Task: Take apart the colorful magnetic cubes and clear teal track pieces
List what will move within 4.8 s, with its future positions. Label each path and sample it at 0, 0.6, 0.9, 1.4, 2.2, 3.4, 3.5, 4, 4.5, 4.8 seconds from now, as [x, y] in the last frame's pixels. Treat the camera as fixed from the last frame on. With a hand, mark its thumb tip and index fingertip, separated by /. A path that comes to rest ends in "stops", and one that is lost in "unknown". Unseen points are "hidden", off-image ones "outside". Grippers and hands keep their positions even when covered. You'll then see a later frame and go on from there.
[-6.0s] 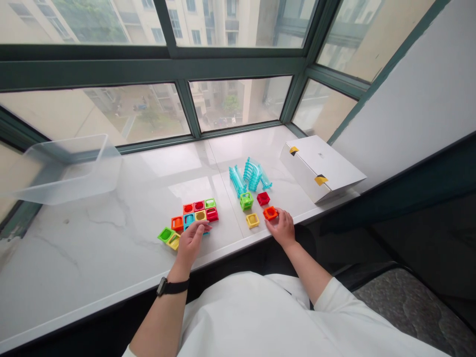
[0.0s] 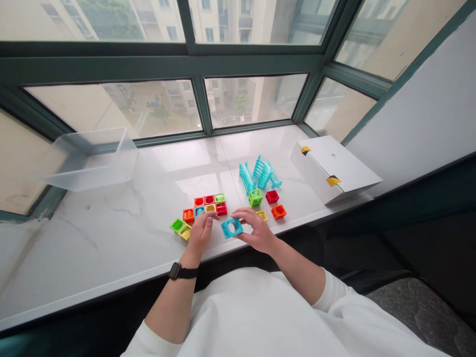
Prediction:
blue magnetic cube with round hole: [232, 228] [299, 196] [295, 197] stops
left hand: [211, 218]/[218, 215] [214, 218]/[220, 218] [213, 218]/[220, 217] [213, 218]/[220, 218] [214, 218]/[220, 220] [212, 216]/[220, 216] [212, 216]/[219, 216] [186, 216]/[197, 209] [203, 224]/[209, 215] [204, 225]/[209, 215]
right hand: [234, 235]/[231, 217] [298, 201]/[302, 188] [296, 201]/[296, 189] [295, 203]/[294, 191] [295, 205]/[296, 190] [282, 213]/[284, 203] [264, 221]/[261, 212] [228, 237]/[220, 229] [209, 247]/[201, 240] [211, 244]/[207, 240]

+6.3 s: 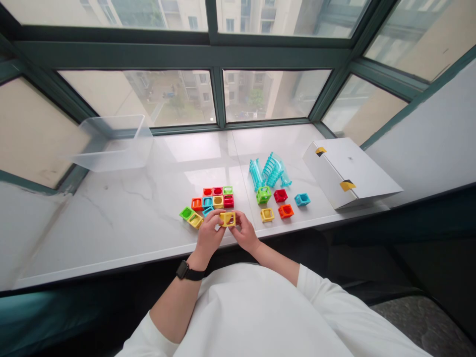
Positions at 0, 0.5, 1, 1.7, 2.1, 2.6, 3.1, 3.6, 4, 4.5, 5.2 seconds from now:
yellow magnetic cube: [228, 219] [225, 215] [224, 218] [247, 230] [283, 213] [276, 211] [271, 211] stops
left hand: [224, 222]/[223, 227] [225, 218]/[224, 221] [214, 209]/[225, 216] [232, 215]/[240, 227] [260, 224]/[256, 211] [268, 221]/[263, 208] stops
right hand: [229, 226]/[232, 213] [229, 226]/[232, 214] [233, 227]/[236, 212] [249, 241]/[245, 219] [281, 222]/[280, 204] [274, 218]/[275, 204] [272, 218]/[270, 205] stops

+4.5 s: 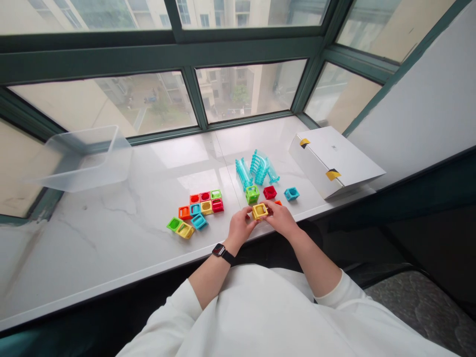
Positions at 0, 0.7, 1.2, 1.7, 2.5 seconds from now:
left hand: [259, 221]/[254, 210] [259, 220]/[255, 210] [260, 224]/[254, 210] [197, 217]/[202, 212] [201, 213]/[207, 205]
right hand: [264, 217]/[259, 205] [263, 218]/[259, 203] [271, 212]/[268, 197] [236, 222]/[229, 219] [204, 228]/[207, 229]

